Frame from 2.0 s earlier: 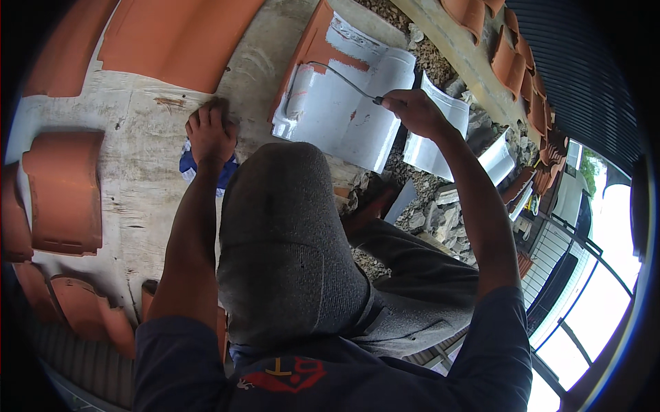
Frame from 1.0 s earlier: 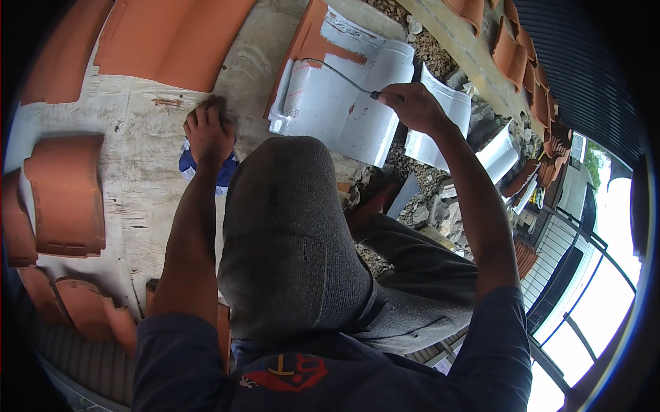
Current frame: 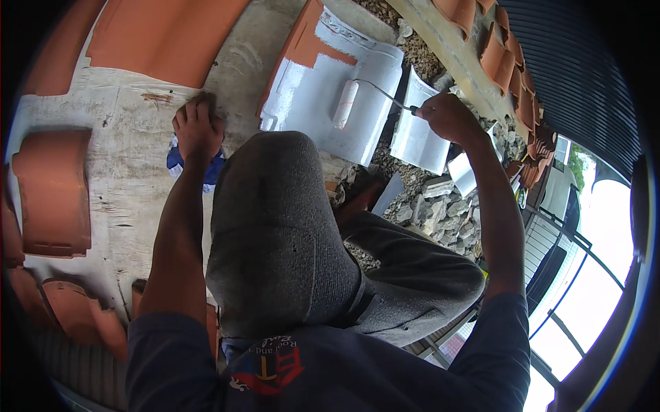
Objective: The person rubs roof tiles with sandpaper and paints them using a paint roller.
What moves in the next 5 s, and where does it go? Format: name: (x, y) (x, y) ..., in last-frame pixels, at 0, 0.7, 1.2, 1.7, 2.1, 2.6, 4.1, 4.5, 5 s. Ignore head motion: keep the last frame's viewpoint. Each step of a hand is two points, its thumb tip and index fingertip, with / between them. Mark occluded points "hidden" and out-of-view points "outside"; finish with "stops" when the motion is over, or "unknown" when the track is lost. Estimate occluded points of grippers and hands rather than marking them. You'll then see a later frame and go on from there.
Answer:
small paint roller: (368, 88) (313, 61) (333, 66) (341, 63) (351, 42) (337, 66) (492, 124) (492, 105) (498, 79)
left hand: (214, 118)/(204, 102) (215, 119)/(205, 103) (215, 117)/(205, 101) (212, 117)/(204, 99) (212, 116)/(202, 103) (215, 118)/(206, 101) (193, 109)/(185, 91) (199, 125)/(190, 105) (193, 131)/(180, 112)
right hand: (417, 113)/(425, 118) (375, 86)/(375, 88) (386, 88)/(387, 91) (390, 80)/(393, 84) (416, 90)/(415, 81) (395, 77)/(395, 67) (461, 188)/(459, 183) (440, 165)/(425, 169) (462, 138)/(442, 121)

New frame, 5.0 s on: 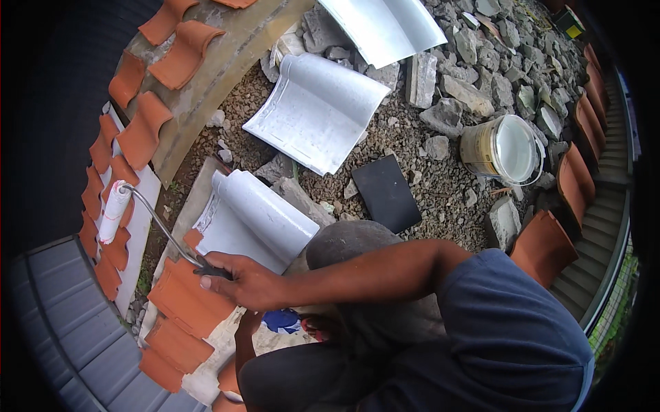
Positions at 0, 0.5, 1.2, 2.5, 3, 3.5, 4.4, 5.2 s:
small paint roller: (151, 214) (183, 214) (152, 249) (536, 152) (514, 130) (534, 142) hidden (222, 247)
left hand: (266, 309)/(257, 303) (272, 309)/(264, 304) (268, 300)/(261, 293) (288, 339)/(279, 312) (288, 339)/(281, 313) (295, 342)/(288, 315) (370, 362)/(380, 341) (358, 354)/(364, 335)
right hand: (203, 282)/(205, 276) (233, 311)/(239, 312) (221, 324)/(217, 316) (546, 202)/(545, 184) (543, 158)/(542, 151) (557, 180)/(554, 167) (563, 141)/(555, 124) (263, 275)/(255, 263)

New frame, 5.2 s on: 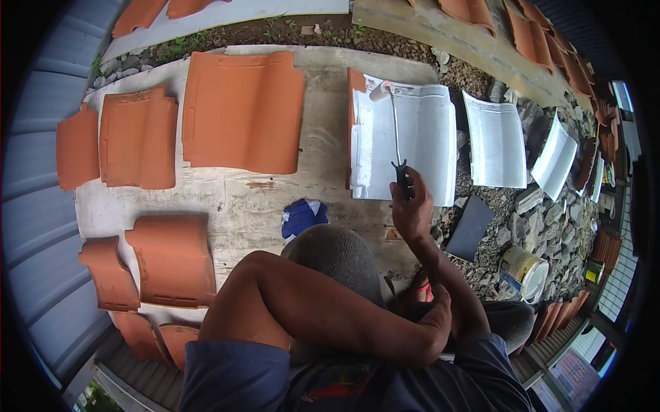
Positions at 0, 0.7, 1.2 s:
small paint roller: (395, 124) (357, 99) (378, 94)
left hand: (414, 322)/(426, 308) (406, 330)/(413, 315) (400, 330)/(407, 313)
right hand: (397, 184)/(407, 168) (365, 147)/(372, 140) (378, 139)/(381, 134)

